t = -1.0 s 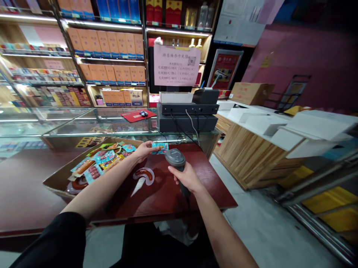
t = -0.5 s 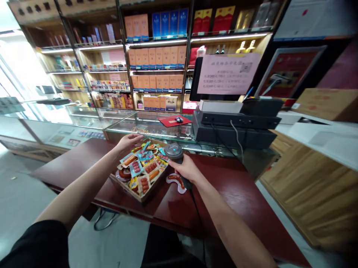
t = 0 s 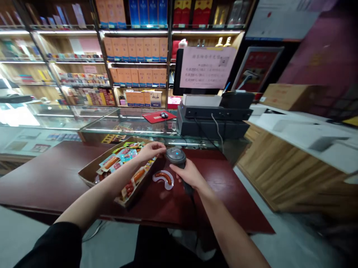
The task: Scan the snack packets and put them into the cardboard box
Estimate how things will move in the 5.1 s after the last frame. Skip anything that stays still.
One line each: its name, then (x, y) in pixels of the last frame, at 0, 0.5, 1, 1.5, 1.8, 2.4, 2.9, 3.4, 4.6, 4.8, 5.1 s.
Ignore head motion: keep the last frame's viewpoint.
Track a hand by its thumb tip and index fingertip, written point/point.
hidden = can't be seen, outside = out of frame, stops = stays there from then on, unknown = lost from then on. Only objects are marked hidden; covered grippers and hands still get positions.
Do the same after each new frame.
gray barcode scanner: (178, 162) (213, 180) (207, 179) (208, 184) (205, 185) (206, 185) (184, 174) (162, 168) (89, 212) (115, 197) (152, 158)
shallow cardboard box: (119, 170) (119, 170) (119, 170) (119, 170) (119, 170) (119, 170) (119, 170) (119, 170) (147, 178) (186, 183) (208, 161)
curved red sausage packet: (164, 177) (164, 177) (172, 177) (185, 165) (187, 161) (188, 162) (142, 141) (108, 162) (133, 158) (169, 156) (193, 143)
left hand: (167, 148)/(165, 149) (176, 183)/(180, 179) (165, 180)/(170, 173) (183, 166)/(179, 165) (185, 165)/(181, 160) (185, 165)/(182, 160) (144, 141)/(141, 139) (167, 177)/(167, 172) (107, 206)/(109, 199) (135, 197)/(137, 188) (159, 163)/(159, 167)
right hand: (170, 165)/(174, 165) (204, 180)/(207, 183) (199, 181)/(202, 184) (200, 185)/(203, 187) (196, 186)/(199, 188) (197, 186)/(200, 188) (176, 178)/(180, 178) (164, 176)/(160, 164) (163, 197)/(170, 189) (192, 206)/(204, 207) (209, 158)/(226, 160)

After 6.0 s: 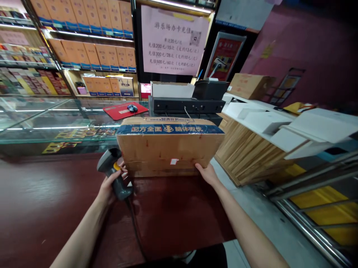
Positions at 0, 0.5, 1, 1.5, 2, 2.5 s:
gray barcode scanner: (114, 171) (117, 171) (95, 177) (65, 176) (75, 176) (122, 160)
shallow cardboard box: (169, 147) (174, 152) (170, 158) (169, 146) (123, 150) (316, 178)
left hand: (121, 170)/(124, 171) (126, 172)/(126, 172) (106, 181)/(110, 176) (75, 182)/(78, 184) (87, 171)/(86, 172) (137, 165)/(137, 170)
right hand: (194, 162)/(195, 158) (207, 163)/(204, 160) (212, 171)/(206, 164) (214, 168)/(207, 161) (169, 191)/(191, 163) outside

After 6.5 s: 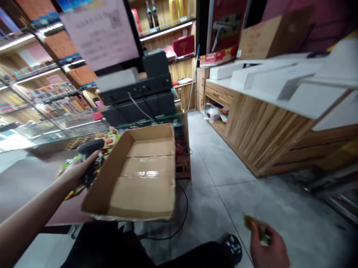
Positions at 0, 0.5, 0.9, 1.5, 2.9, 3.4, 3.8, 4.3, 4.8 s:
gray barcode scanner: (90, 154) outside (28, 170) (34, 173) (45, 171) (44, 171) (36, 168) (35, 161) (47, 156)
pale orange-sausage packet: (257, 229) (67, 159) (83, 166) (101, 174) stops
left hand: (97, 154)/(96, 161) outside/(3, 188) (28, 168)/(43, 171) (38, 174)/(42, 181) (46, 171)/(54, 172) (46, 171)/(54, 172) (36, 168)/(46, 169) (37, 162)/(45, 166) (50, 160)/(51, 165)
right hand: (251, 223)/(259, 221) (23, 161)/(38, 142) (77, 171)/(77, 156) (70, 184)/(64, 172) unknown

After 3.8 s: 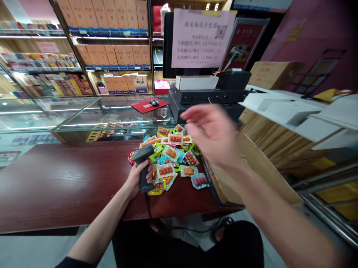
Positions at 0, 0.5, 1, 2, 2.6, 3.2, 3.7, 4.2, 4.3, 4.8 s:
gray barcode scanner: (144, 162) (147, 154) (163, 150) (156, 158) (157, 158) (171, 159) (168, 156) (136, 160) (134, 160) (147, 135)
yellow snack packet: hidden hidden (188, 141) (180, 142) (180, 143) (202, 142) (225, 159) stops
left hand: (149, 161)/(151, 163) (157, 156)/(153, 160) (171, 155)/(163, 160) (167, 163)/(160, 170) (168, 164)/(160, 172) (182, 165)/(174, 172) (179, 162)/(171, 169) (148, 164)/(142, 171) (147, 164)/(141, 171) (156, 141)/(150, 148)
right hand: (177, 133)/(175, 124) (177, 142)/(173, 140) (190, 147)/(188, 142) (180, 153)/(179, 143) (183, 152)/(181, 143) (210, 152)/(209, 143) (204, 153)/(204, 143) (167, 157)/(169, 145) (167, 157)/(167, 147) (173, 134)/(172, 134)

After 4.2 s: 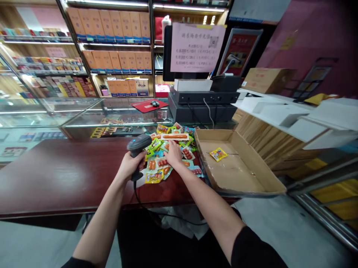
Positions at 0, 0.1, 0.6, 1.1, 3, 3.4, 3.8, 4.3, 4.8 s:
gray barcode scanner: (138, 148) (137, 148) (148, 128) (153, 124) hidden (150, 128) (152, 138) (157, 137) (161, 139)
green snack packet: hidden hidden (171, 132) (176, 131) hidden (210, 158) stops
left hand: (149, 152)/(143, 158) (148, 152)/(142, 158) (156, 132)/(150, 139) (158, 130)/(151, 136) unknown
right hand: (166, 151)/(168, 140) (166, 151)/(166, 141) (171, 128)/(170, 129) (173, 131)/(176, 128) (203, 137)/(208, 132) (177, 144)/(178, 139) (175, 150)/(176, 144) (173, 146)/(178, 147) (171, 146)/(176, 147)

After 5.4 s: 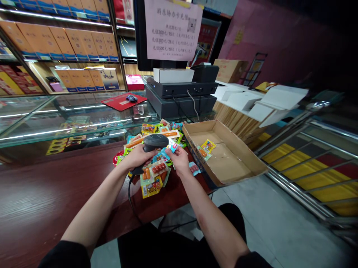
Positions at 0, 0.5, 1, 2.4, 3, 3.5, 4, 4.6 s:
gray barcode scanner: (154, 144) (154, 145) (156, 146) (138, 139) (138, 138) (138, 139) (161, 142) (163, 140)
light blue snack packet: (171, 148) (192, 139) (208, 144) (208, 144) (208, 144) (208, 144) hidden hidden
light blue snack packet: hidden hidden hidden (164, 142) (162, 140) (163, 139) (191, 130) (218, 156)
left hand: (159, 153)/(151, 157) (161, 153)/(153, 156) (162, 156)/(154, 156) (144, 148)/(138, 150) (145, 147)/(137, 150) (145, 147)/(138, 151) (167, 150)/(158, 153) (172, 147)/(163, 153)
right hand: (165, 150)/(170, 148) (189, 142)/(193, 140) (227, 143)/(237, 139) (161, 142)/(166, 135) (161, 139)/(164, 135) (161, 139)/(164, 136) (190, 128)/(195, 125) (190, 131)/(195, 126)

